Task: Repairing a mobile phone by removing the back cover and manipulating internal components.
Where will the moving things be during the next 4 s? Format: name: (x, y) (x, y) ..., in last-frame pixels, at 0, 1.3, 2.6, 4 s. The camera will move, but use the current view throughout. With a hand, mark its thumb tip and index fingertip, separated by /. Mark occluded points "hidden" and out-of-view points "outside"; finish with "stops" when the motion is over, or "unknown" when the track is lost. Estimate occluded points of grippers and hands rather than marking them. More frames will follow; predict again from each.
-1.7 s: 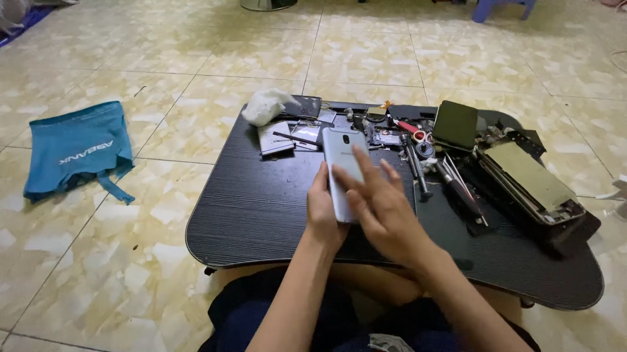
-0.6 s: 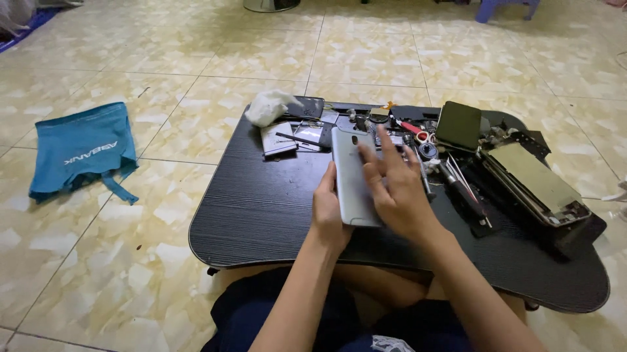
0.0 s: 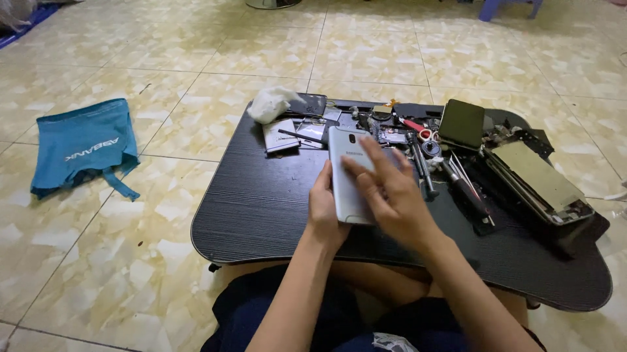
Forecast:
silver-blue Samsung phone: (354, 176) (365, 177) (371, 182) (356, 176)
left hand: (323, 156)/(355, 158) (337, 155)/(366, 168) (343, 159)/(372, 172) (322, 156)/(354, 150)
right hand: (360, 175)/(357, 136) (372, 161)/(367, 123) (372, 159)/(380, 117) (390, 162)/(396, 122)

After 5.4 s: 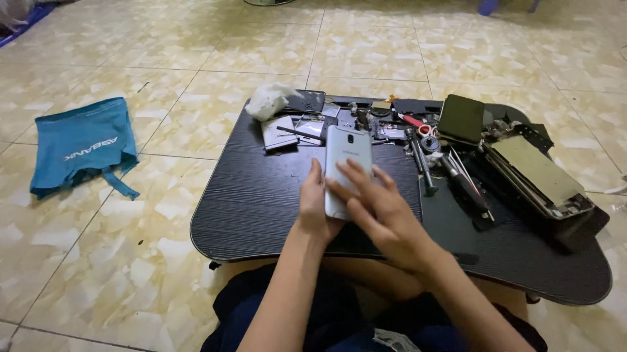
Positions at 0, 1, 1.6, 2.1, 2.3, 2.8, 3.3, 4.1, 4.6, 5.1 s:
tiny white tissue wad: hidden (338, 173) (344, 173) (355, 181) (351, 182) (338, 182) (335, 190) (338, 207) (367, 199) (357, 204)
left hand: (307, 160)/(347, 157) (314, 156)/(357, 160) (312, 155)/(353, 157) (315, 159)/(353, 153) (319, 157)/(360, 156) (319, 155)/(356, 149) (313, 156)/(348, 147) (306, 159)/(347, 141) (305, 154)/(343, 136) (301, 155)/(342, 137)
right hand: (347, 204)/(330, 167) (359, 182)/(347, 145) (365, 185)/(351, 152) (377, 188)/(365, 154) (365, 178)/(355, 142) (368, 194)/(359, 156) (358, 203)/(343, 175) (358, 223)/(340, 197) (393, 200)/(386, 166) (378, 220)/(364, 193)

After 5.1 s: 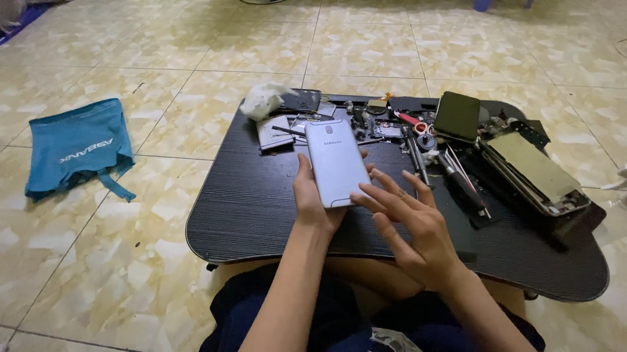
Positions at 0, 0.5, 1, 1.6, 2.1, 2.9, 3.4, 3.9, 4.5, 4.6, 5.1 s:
silver-blue Samsung phone: (338, 163) (356, 172) (356, 176) (353, 174) (360, 178) (358, 182) (357, 181) (356, 178) (350, 177) (345, 175) (345, 174)
left hand: (297, 153)/(338, 134) (319, 153)/(358, 146) (319, 145)/(369, 150) (312, 148)/(361, 148) (327, 148)/(371, 153) (324, 154)/(363, 158) (317, 157)/(357, 162) (313, 153)/(358, 160) (309, 154)/(352, 158) (304, 151)/(348, 151) (301, 156)/(344, 154)
right hand: (374, 217)/(359, 190) (393, 172)/(381, 147) (403, 143)/(388, 123) (401, 162)/(382, 146) (410, 141)/(398, 114) (385, 158)/(362, 142) (375, 167)/(352, 159) (382, 170)/(361, 148) (375, 200)/(351, 178) (380, 202)/(358, 179) (376, 194)/(355, 170)

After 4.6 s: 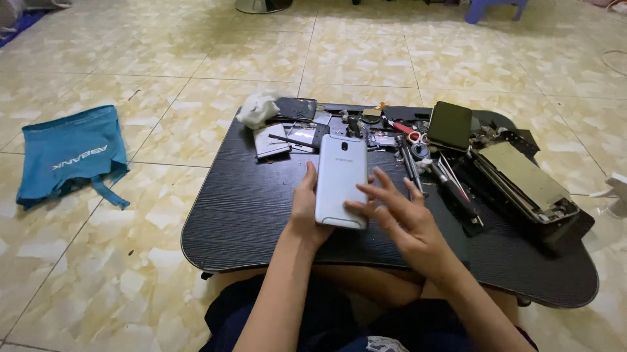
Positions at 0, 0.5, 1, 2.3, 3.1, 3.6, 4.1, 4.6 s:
silver-blue Samsung phone: (342, 182) (341, 181) (361, 193) (334, 177) (337, 178) (338, 178) (340, 177) (343, 179)
left hand: (301, 158)/(345, 158) (298, 163)/(341, 160) (331, 157)/(376, 171) (295, 161)/(331, 152) (300, 161)/(337, 149) (300, 164)/(333, 156) (303, 162)/(339, 155) (299, 159)/(345, 157)
right hand: (377, 209)/(355, 186) (373, 201)/(352, 177) (395, 164)/(382, 137) (369, 194)/(358, 162) (348, 217)/(333, 188) (355, 213)/(338, 185) (353, 210)/(339, 180) (357, 203)/(339, 173)

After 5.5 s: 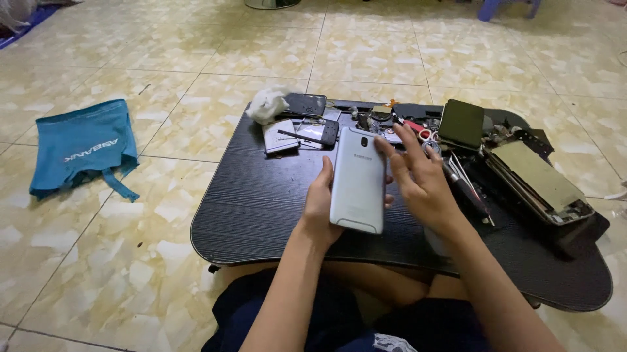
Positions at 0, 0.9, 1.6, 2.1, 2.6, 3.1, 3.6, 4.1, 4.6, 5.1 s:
silver-blue Samsung phone: (360, 180) (354, 181) (364, 184) (365, 186) (348, 178) (345, 175) (334, 169) (339, 169) (341, 169) (344, 172)
tiny white tissue wad: hidden hidden hidden hidden hidden (326, 215) (337, 206) (356, 199) (358, 194) hidden
left hand: (320, 145)/(373, 156) (320, 146)/(370, 156) (327, 150)/(378, 162) (332, 148)/(383, 163) (296, 156)/(350, 159) (302, 159)/(351, 149) (293, 160)/(334, 139) (303, 156)/(338, 137) (305, 156)/(341, 137) (311, 160)/(343, 141)
right hand: (393, 155)/(385, 127) (387, 170)/(380, 138) (398, 160)/(395, 124) (395, 157)/(388, 125) (365, 221)/(346, 187) (357, 232)/(330, 213) (359, 229)/(341, 199) (381, 214)/(357, 198) (376, 216)/(368, 179) (387, 215)/(377, 178)

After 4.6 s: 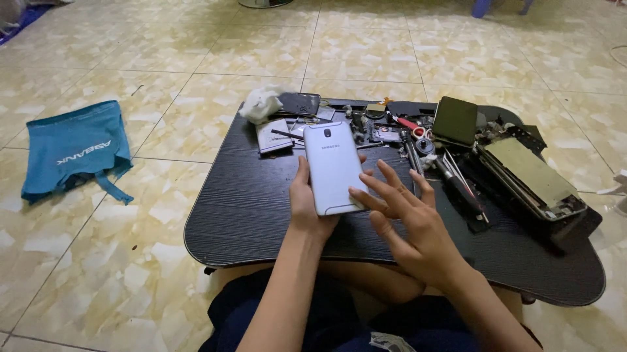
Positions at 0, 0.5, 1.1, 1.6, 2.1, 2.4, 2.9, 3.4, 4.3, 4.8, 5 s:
silver-blue Samsung phone: (335, 168) (339, 171) (346, 176) (351, 181) (357, 182) (360, 185) (357, 179) (352, 176) (340, 185) (364, 166) (366, 184)
tiny white tissue wad: (352, 194) hidden hidden hidden (380, 151) (382, 140) (369, 171) (355, 204) (419, 187) (420, 166) (401, 146)
left hand: (299, 156)/(335, 136) (305, 159)/(338, 140) (312, 162)/(341, 151) (315, 158)/(350, 158) (328, 151)/(369, 155) (330, 153)/(374, 159) (305, 157)/(357, 158) (306, 161)/(358, 148) (369, 185)/(338, 156) (370, 154)/(352, 157) (352, 160)/(365, 172)
right hand: (370, 215)/(361, 178) (381, 214)/(370, 177) (387, 180)/(373, 154) (382, 186)/(357, 163) (397, 163)/(387, 129) (401, 155)/(393, 120) (346, 197)/(329, 165) (360, 228)/(358, 204) (415, 193)/(425, 177) (414, 168)/(433, 146) (393, 149)/(411, 128)

